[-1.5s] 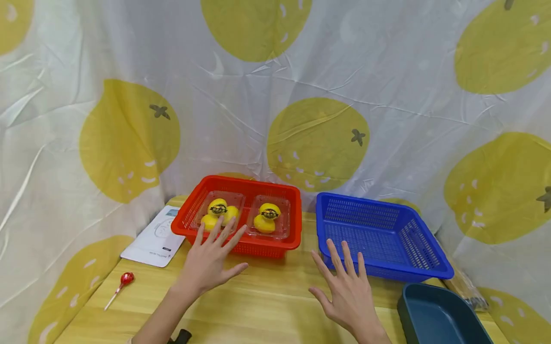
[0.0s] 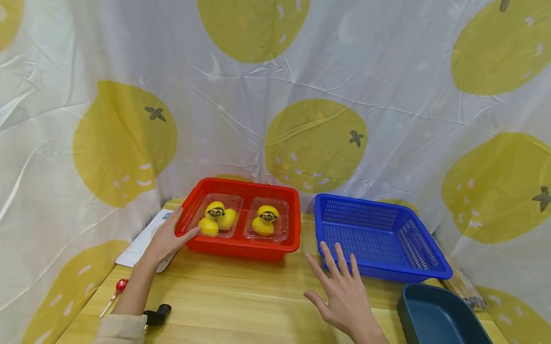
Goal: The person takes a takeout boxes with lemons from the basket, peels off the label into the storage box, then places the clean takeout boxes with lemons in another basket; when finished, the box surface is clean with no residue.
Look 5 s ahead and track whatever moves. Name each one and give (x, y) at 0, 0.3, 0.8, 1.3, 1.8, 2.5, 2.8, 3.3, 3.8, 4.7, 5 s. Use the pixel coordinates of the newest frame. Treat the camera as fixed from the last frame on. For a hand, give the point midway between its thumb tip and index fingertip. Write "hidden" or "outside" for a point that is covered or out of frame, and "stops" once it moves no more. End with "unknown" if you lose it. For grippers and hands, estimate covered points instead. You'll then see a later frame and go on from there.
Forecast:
clear plastic box with two lemons: (267, 221) (267, 221) (267, 221) (267, 221) (267, 221) (267, 221) (267, 221) (266, 219) (263, 219) (259, 218) (255, 219)
black and gold label sticker: (268, 217) (268, 217) (268, 217) (268, 217) (268, 217) (268, 217) (268, 217) (267, 216) (264, 216) (259, 216) (255, 216)
right hand: (300, 274) (296, 272) (292, 265) (285, 229) (275, 208) (261, 204) (259, 206) (261, 210) stops

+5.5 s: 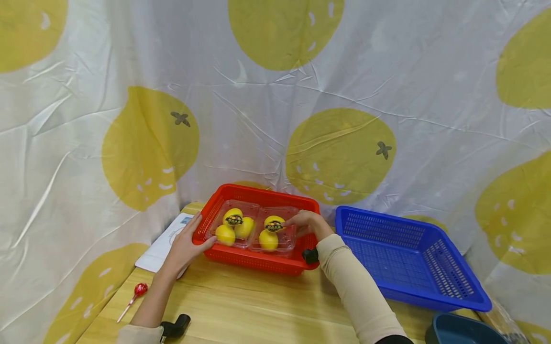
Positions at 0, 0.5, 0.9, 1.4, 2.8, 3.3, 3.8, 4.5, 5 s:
clear plastic box with two lemons: (274, 229) (275, 227) (276, 225) (276, 219) (318, 253) (331, 283) (335, 319) (328, 329) (326, 331)
black and gold label sticker: (274, 226) (275, 223) (275, 221) (276, 213) (317, 246) (330, 277) (336, 315) (328, 327) (326, 329)
right hand: (279, 227) (281, 222) (283, 218) (286, 213) (326, 243) (341, 271) (346, 307) (339, 324) (339, 326)

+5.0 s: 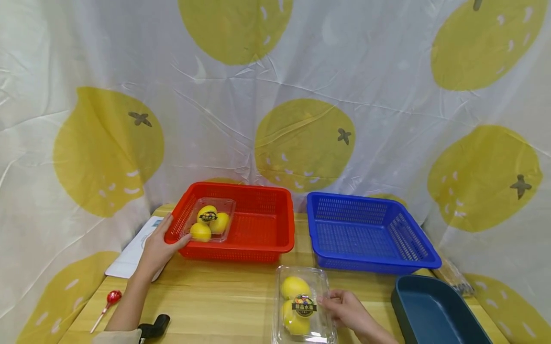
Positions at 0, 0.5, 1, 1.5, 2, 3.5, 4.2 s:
left hand: (173, 224) (169, 226) (175, 227) (223, 254) (260, 281) (277, 288) (278, 288)
right hand: (314, 302) (315, 301) (315, 300) (315, 301) (315, 301) (314, 297) (307, 285)

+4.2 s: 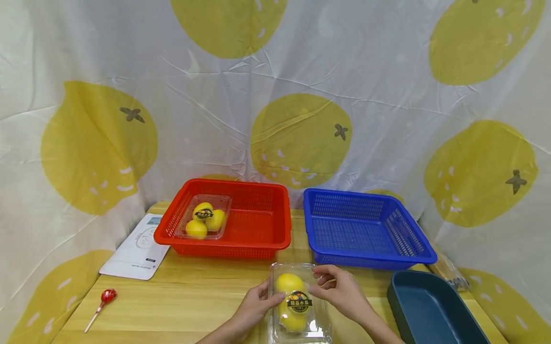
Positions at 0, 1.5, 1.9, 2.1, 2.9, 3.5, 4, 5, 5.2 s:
right hand: (304, 282) (290, 303) (289, 301) stops

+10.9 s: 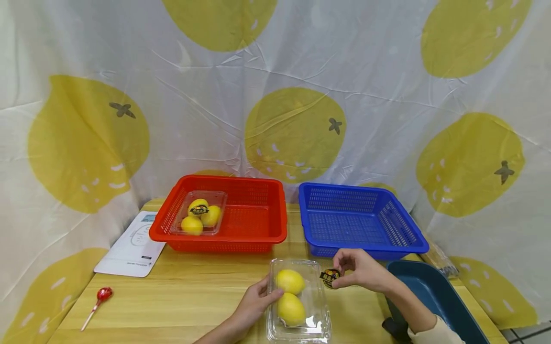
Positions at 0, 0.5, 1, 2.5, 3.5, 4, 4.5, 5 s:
black and gold label sticker: (330, 277) (384, 272) (405, 280) (400, 284) stops
right hand: (329, 279) (384, 273) (404, 281) (397, 289) (394, 287) (396, 286) (388, 266) (340, 277)

